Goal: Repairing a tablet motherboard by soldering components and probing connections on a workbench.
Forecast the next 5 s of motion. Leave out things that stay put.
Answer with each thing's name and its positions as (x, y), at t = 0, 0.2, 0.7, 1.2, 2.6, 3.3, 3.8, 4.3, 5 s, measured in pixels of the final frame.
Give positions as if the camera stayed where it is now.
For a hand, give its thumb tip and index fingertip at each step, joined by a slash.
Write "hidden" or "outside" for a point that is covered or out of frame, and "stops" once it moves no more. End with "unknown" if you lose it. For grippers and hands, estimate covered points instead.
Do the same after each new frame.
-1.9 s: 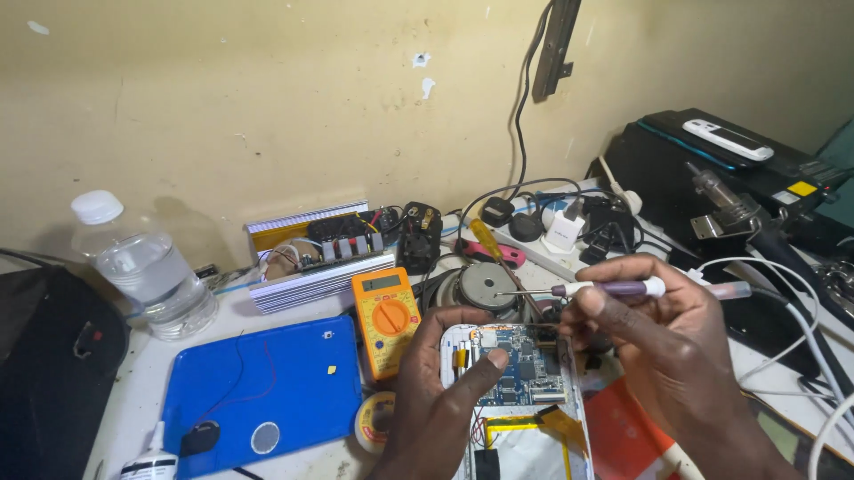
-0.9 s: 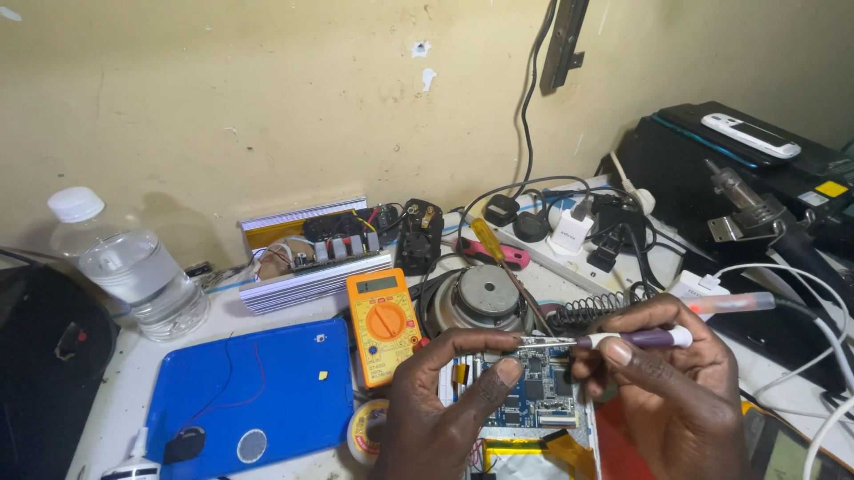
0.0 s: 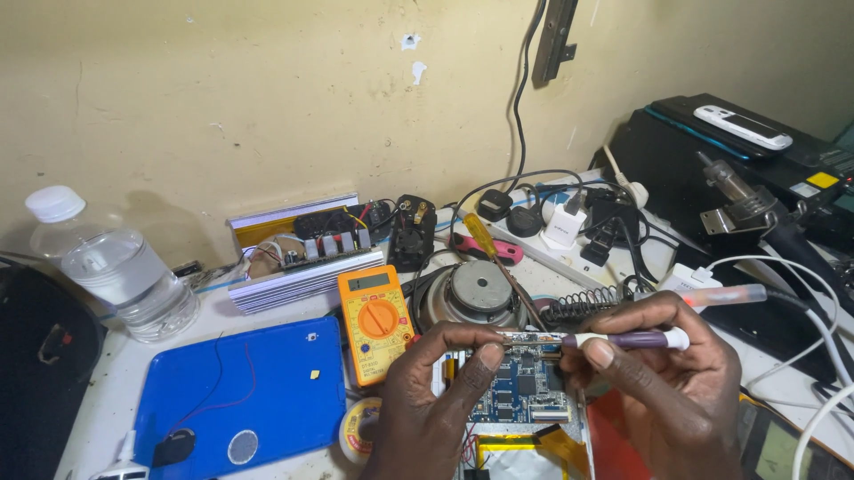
opened white tablet with blue motherboard: (520, 421) (521, 421) (513, 414) (534, 416) (530, 424) (527, 447) (532, 443) (526, 446) (534, 431)
purple and white precision screwdriver: (600, 341) (601, 343) (646, 356) (687, 376) (644, 382) (578, 372) (569, 363) (582, 375) (744, 361)
left hand: (494, 346)/(501, 347) (493, 347)/(500, 347) (501, 365)/(480, 313) (524, 370)/(498, 328) (524, 376)/(502, 322) (515, 387)/(501, 326) (517, 389)/(500, 325) (520, 388)/(499, 320) (520, 381)/(491, 321)
right hand: (597, 347)/(599, 333) (591, 347)/(597, 335) (621, 358)/(645, 349) (651, 360)/(637, 359) (590, 370)/(635, 375) (583, 374)/(698, 408) (592, 381)/(600, 345) (612, 387)/(604, 370) (723, 351)/(716, 346)

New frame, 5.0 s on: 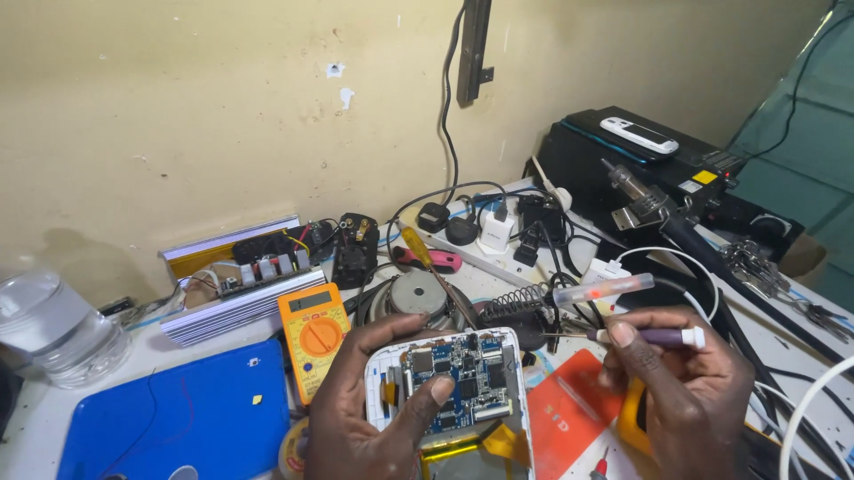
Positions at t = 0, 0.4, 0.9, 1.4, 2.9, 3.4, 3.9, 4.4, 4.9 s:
opened white tablet with blue motherboard: (460, 421) (497, 432) (431, 401) (432, 391) stops
purple and white precision screwdriver: (638, 337) (641, 342) (627, 333) (612, 323) (589, 310) (606, 316) (591, 321) stops
left hand: (446, 377)/(419, 325) (488, 445)/(469, 371) (410, 348)/(378, 306) (418, 368)/(389, 326) (409, 358)/(373, 323) (408, 359)/(370, 322) (412, 365)/(370, 305) (413, 368)/(380, 296) (415, 370)/(392, 303)
right hand: (621, 330)/(617, 328) (630, 329)/(623, 330) (606, 333)/(601, 325) (590, 318)/(584, 322) (578, 314)/(544, 309) (589, 315)/(580, 321) (575, 322)/(566, 319) (576, 319)/(565, 314) (574, 319)/(563, 311)

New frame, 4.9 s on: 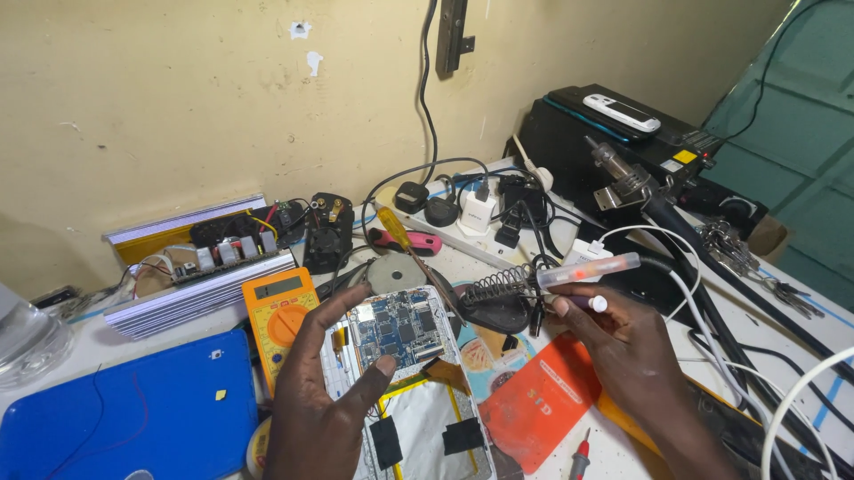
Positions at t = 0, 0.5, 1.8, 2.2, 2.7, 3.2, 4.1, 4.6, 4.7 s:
opened white tablet with blue motherboard: (407, 385) (407, 388) (413, 396) (416, 396) (417, 396) (421, 396) (422, 396) (419, 399) (423, 406)
purple and white precision screwdriver: (574, 303) (578, 318) (517, 354) (519, 355) (517, 357) (512, 358) (536, 337) (534, 380) (529, 392)
left hand: (394, 360)/(368, 289) (399, 354)/(392, 292) (424, 365)/(432, 353) (425, 364)/(431, 354) (425, 365)/(433, 354) (426, 365)/(426, 366) (401, 349)/(400, 357) (380, 343)/(390, 346) (380, 341)/(387, 343)
right hand: (559, 302)/(547, 294) (589, 318)/(560, 309) (536, 359)/(509, 343) (537, 361)/(511, 344) (532, 360)/(509, 344) (526, 366)/(506, 345) (552, 337)/(520, 322) (506, 385)/(514, 368) (495, 395)/(502, 380)

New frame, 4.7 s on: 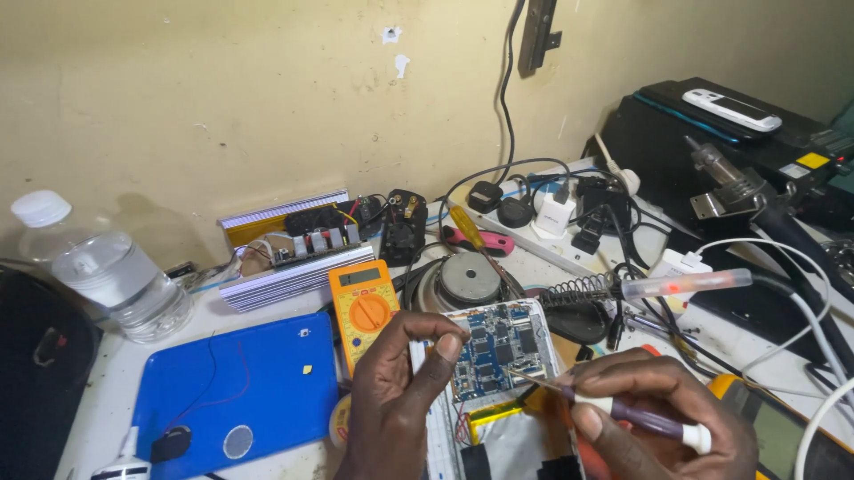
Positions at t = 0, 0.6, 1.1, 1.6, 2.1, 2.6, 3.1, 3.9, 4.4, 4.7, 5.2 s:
opened white tablet with blue motherboard: (496, 405) (505, 405) (509, 399) (510, 400) (512, 404) (516, 405) (518, 407) (516, 408) (513, 412) (514, 422) (516, 428)
purple and white precision screwdriver: (611, 407) (623, 414) (676, 378) (645, 382) (650, 379) (641, 375) (639, 375) (629, 372) (618, 344) (604, 306) (585, 307)
left hand: (456, 337)/(462, 339) (462, 341)/(469, 340) (464, 341)/(466, 335) (466, 349)/(469, 346) (460, 357)/(462, 350) (455, 357)/(459, 354) stops
right hand: (572, 405)/(580, 391) (585, 412)/(592, 398) (650, 388)/(654, 374) (619, 384)/(621, 366) (619, 379)/(623, 368) (613, 371)/(613, 361) (612, 373)/(615, 358) (599, 366)/(608, 356) (589, 350)/(580, 337) (562, 332)/(570, 328) (570, 321)/(578, 318)

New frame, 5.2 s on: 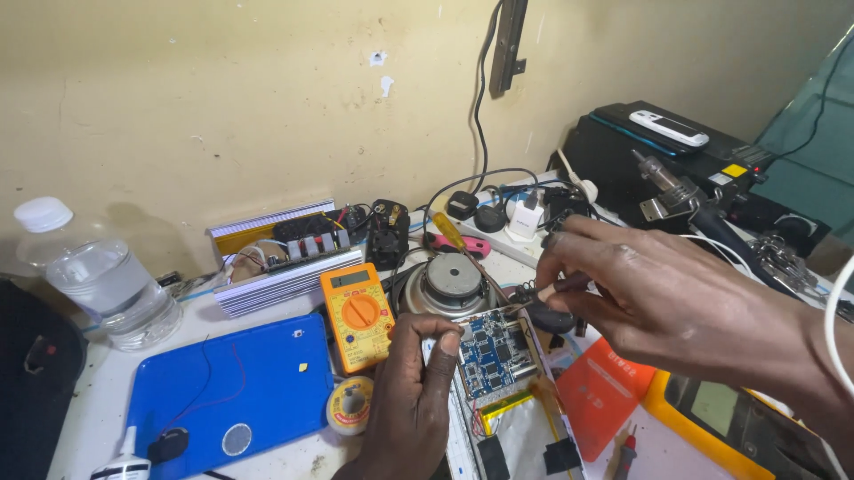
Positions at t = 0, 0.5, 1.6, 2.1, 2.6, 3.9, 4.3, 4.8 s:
opened white tablet with blue motherboard: (504, 397) (492, 389) hidden hidden (526, 376) (538, 358) (539, 360) (532, 360)
purple and white precision screwdriver: (558, 287) (534, 297) hidden (670, 412) (655, 343) (601, 272) (599, 277) (596, 280)

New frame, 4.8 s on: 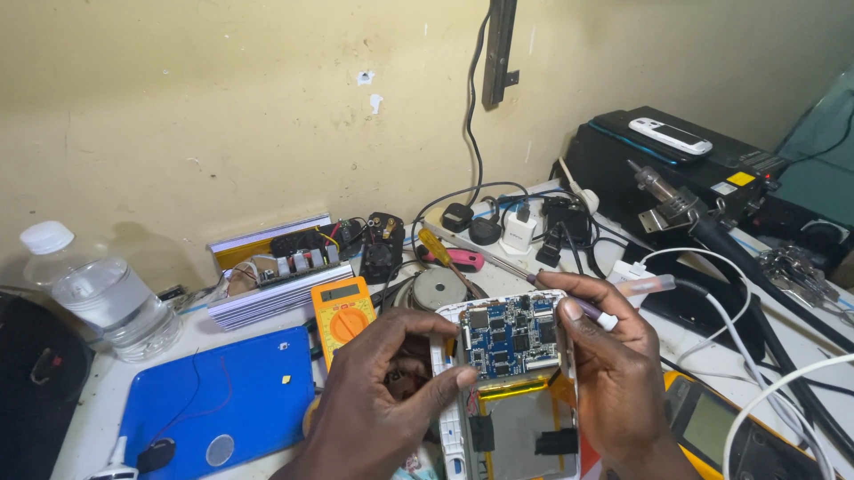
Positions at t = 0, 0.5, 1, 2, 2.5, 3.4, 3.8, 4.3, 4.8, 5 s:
opened white tablet with blue motherboard: (507, 387) (507, 389) (507, 391) (502, 397) (501, 400) (498, 400) stops
purple and white precision screwdriver: (576, 303) (581, 307) (578, 312) (571, 314) (569, 315) (565, 315) stops
left hand: (470, 366)/(457, 335) (449, 354)/(450, 337) (453, 364)/(452, 339) (447, 351)/(450, 340) (448, 354)/(449, 334) (446, 341)/(445, 340) (447, 341)/(443, 339) (442, 360)/(446, 342) stops
right hand: (568, 301)/(548, 277) (568, 305)/(549, 282) (563, 310)/(549, 285) (554, 315)/(547, 287) (552, 315)/(544, 288) (546, 315)/(539, 291) stops

